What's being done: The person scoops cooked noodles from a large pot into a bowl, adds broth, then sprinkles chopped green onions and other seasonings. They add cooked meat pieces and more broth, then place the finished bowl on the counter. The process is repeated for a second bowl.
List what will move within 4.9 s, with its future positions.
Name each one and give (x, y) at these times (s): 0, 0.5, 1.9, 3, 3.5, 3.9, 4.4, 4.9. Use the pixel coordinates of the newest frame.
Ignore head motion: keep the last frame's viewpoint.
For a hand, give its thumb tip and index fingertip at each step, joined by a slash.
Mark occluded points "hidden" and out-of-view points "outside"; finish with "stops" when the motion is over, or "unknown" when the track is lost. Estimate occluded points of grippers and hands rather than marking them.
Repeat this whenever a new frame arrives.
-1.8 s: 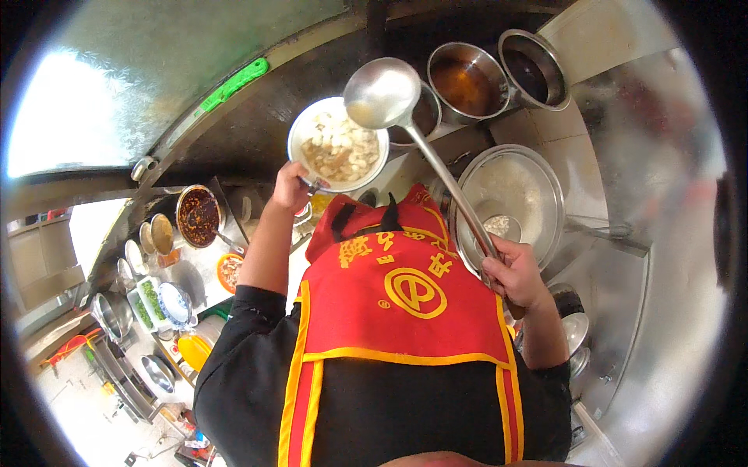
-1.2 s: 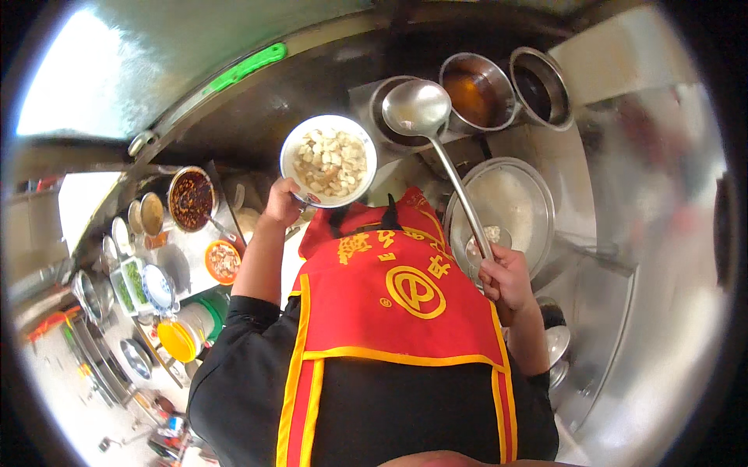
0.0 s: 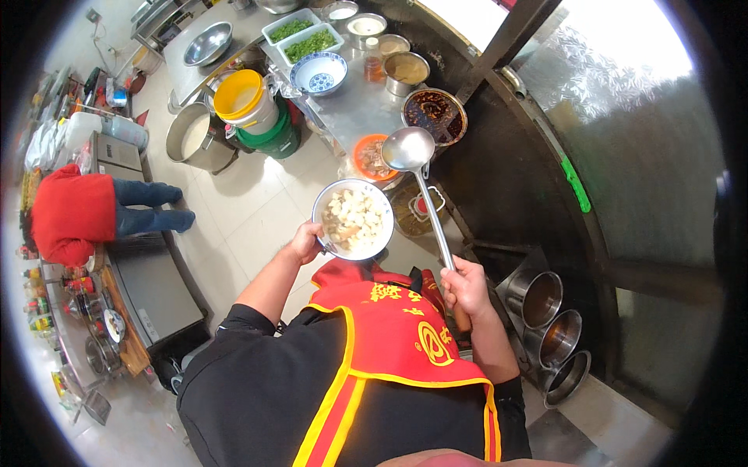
white bowl with blue rim: (353, 219) (352, 210) (366, 213) (479, 321) (497, 314) (518, 348) (524, 359) (530, 358)
large steel ladle with wooden grip: (430, 210) (418, 194) (405, 116) (488, 393) (501, 395) (508, 399) (505, 409) (516, 412)
left hand: (323, 233)/(337, 219) (320, 222)/(335, 211) (328, 216)/(349, 209) (464, 304)/(470, 305) (486, 298)/(488, 301) (511, 335)/(512, 331) (515, 346)/(517, 347) (524, 345)/(523, 342)
right hand: (443, 270)/(440, 268) (440, 263)/(434, 252) (413, 193)/(421, 174) (456, 404)/(455, 402) (471, 413)/(467, 412) (454, 435)/(461, 424) (445, 434)/(460, 429) (463, 439)/(470, 429)

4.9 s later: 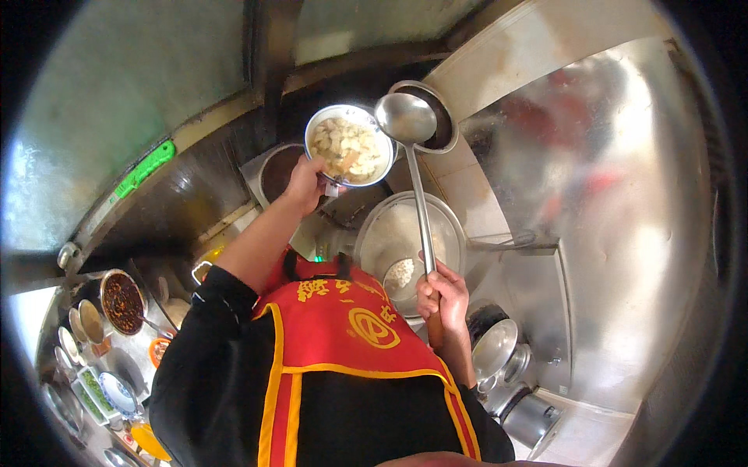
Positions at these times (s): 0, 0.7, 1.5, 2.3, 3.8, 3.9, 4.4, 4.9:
white bowl with blue rim: (349, 146) (308, 163) (340, 239) (135, 411) (97, 400) (90, 395) (83, 394) (89, 386)
large steel ladle with wooden grip: (417, 187) (413, 178) (427, 271) hidden hidden hidden hidden hidden
small sauce bottle with white cap: (99, 347) (99, 347) (99, 347) (99, 347) (88, 302) (82, 304) (77, 364) (74, 343)
left hand: (326, 159)/(327, 152) (281, 181)/(283, 160) (306, 259)/(320, 244) (157, 423)/(142, 405) (111, 425)/(105, 409) (102, 419)/(95, 401) (94, 415)/(84, 398) (99, 411)/(97, 392)
right hand: (432, 274)/(422, 255) (408, 276)/(417, 249) (395, 338)/(411, 320) (172, 439)/(159, 437) (84, 332)/(85, 318) (74, 330)/(76, 315) (68, 368)/(63, 364) (76, 356)/(64, 345)

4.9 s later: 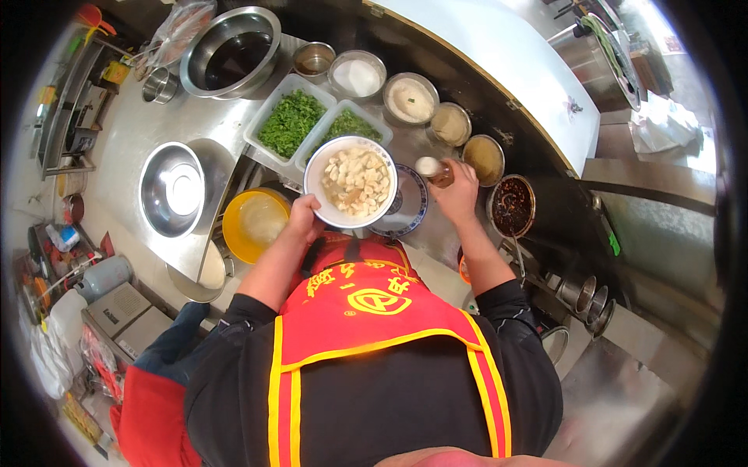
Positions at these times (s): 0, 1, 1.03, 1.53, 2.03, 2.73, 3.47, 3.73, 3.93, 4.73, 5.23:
white bowl with blue rim: (351, 181) (307, 198) (306, 198) (307, 190) (312, 181) (335, 167) (335, 153) (316, 145) (312, 136) (305, 136) (304, 135)
small sauce bottle with white cap: (436, 172) (444, 155) stops
small metal seasoning spoon: hidden hidden hidden hidden hidden hidden hidden hidden (467, 91) (335, 59) (330, 60)
left hand: (318, 202)/(333, 188) (285, 227)/(291, 209) (285, 226)/(290, 207) (287, 220)/(290, 194) (295, 212)/(293, 181) (304, 194)/(320, 171) (305, 178)/(313, 163) (284, 169)/(292, 152) (282, 164)/(291, 144) (275, 159)/(283, 141) (273, 157)/(282, 140)
right hand: (433, 181)/(447, 163) (354, 160)/(351, 148) (353, 160)/(351, 149) (362, 156)/(365, 141) (321, 185)/(315, 165) (342, 192)/(336, 182) (493, 170)/(495, 166) (507, 170)/(507, 167) (477, 98)/(472, 95) (339, 60)/(337, 59) (334, 57)/(333, 56)

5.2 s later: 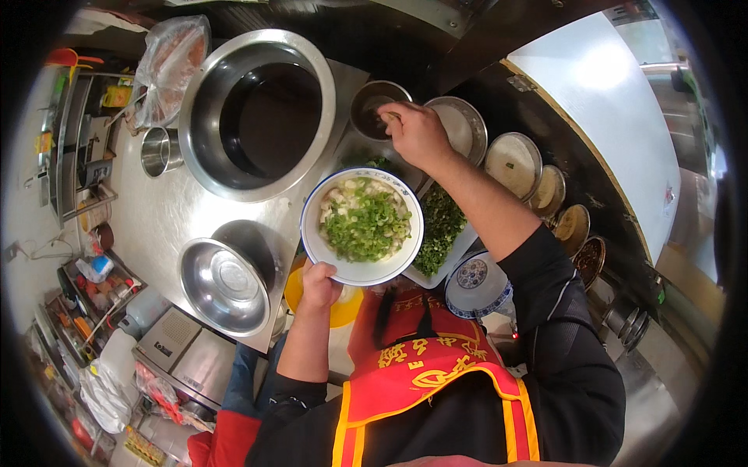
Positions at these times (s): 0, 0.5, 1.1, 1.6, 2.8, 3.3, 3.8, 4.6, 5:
white bowl with blue rim: (362, 226) (362, 227) (362, 227) (361, 227) (366, 210) (366, 208) (362, 197) (359, 198) (356, 198)
small metal seasoning spoon: (385, 116) (390, 110) (394, 108) (408, 107) (425, 138) (459, 153) (468, 159) (448, 147) (449, 148)
left hand: (331, 269)/(334, 230) (330, 269)/(333, 228) (331, 271)/(333, 229) (331, 270)/(335, 230) (338, 254)/(339, 219) (336, 250)/(338, 216) (335, 240)/(334, 206) (330, 241)/(331, 210) (328, 242)/(330, 210)
right hand: (391, 112)/(387, 108) (393, 105)/(392, 104) (394, 103)/(392, 104) (410, 101)/(405, 104) (462, 135)/(454, 132) (462, 153)/(460, 151) (493, 158)/(484, 155) (455, 145)/(450, 144) (460, 143)/(454, 143)

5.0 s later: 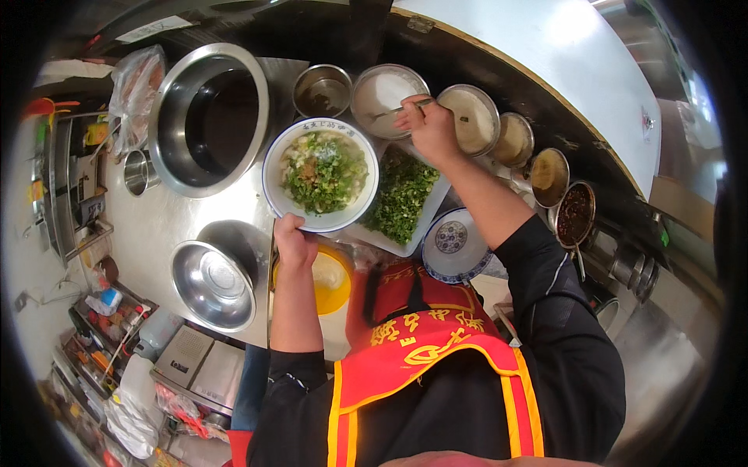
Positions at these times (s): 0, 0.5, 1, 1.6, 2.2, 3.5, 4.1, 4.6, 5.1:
white bowl with blue rim: (320, 174) (321, 169) (366, 160) (369, 152) (423, 175) (434, 165) (426, 164) (443, 149) (463, 139)
small metal seasoning spoon: (399, 110) (396, 116) (482, 153) (485, 158) (519, 146) (521, 150) (530, 160) (539, 189) (565, 193)
left hand: (299, 218)/(299, 190) (298, 212)/(297, 187) (333, 197)/(336, 167) (337, 187)/(340, 156) (389, 208)/(392, 172) (404, 196)/(404, 160) (394, 193)/(396, 161) (407, 172)/(415, 141) (424, 149)/(433, 126)
right hand: (407, 102)/(403, 104) (405, 112)/(402, 111) (485, 155)/(482, 150) (490, 161)/(487, 155) (519, 143)/(515, 142) (518, 146)/(515, 145) (541, 167)/(537, 163) (533, 187)/(532, 183) (570, 198)/(568, 194)

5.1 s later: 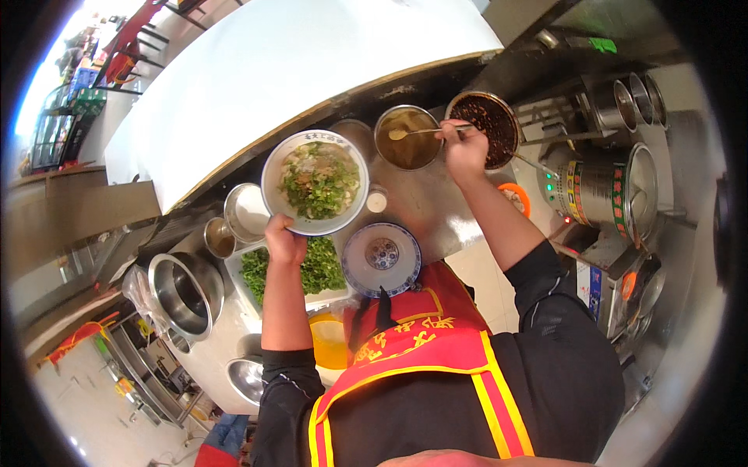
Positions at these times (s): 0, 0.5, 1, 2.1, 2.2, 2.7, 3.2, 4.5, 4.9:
white bowl with blue rim: (314, 182) (315, 187) (310, 194) (313, 245) (326, 250) (419, 258) (445, 259) (425, 270) (440, 241)
small metal seasoning spoon: (429, 131) (419, 136) (413, 134) (425, 154) stops
metal chili oil ladle: (529, 162) (529, 162) (529, 162) (529, 162) (522, 147) (540, 154) (532, 145) hidden (538, 150)
left hand: (288, 217)/(291, 193) (289, 222)/(293, 195) (285, 229)/(290, 199) (298, 288)/(295, 256) (320, 298)/(312, 262) (423, 308)/(402, 269) (450, 308)/(427, 267) (430, 321)/(404, 281) (442, 289)/(424, 249)
right hand: (444, 126)/(441, 125) (422, 129)/(422, 130) (411, 139)/(410, 139) (541, 167)/(535, 161) (531, 148)/(524, 143) (536, 167)/(532, 156) (528, 153)/(524, 157) (424, 49)/(422, 28) (529, 198)/(526, 202)

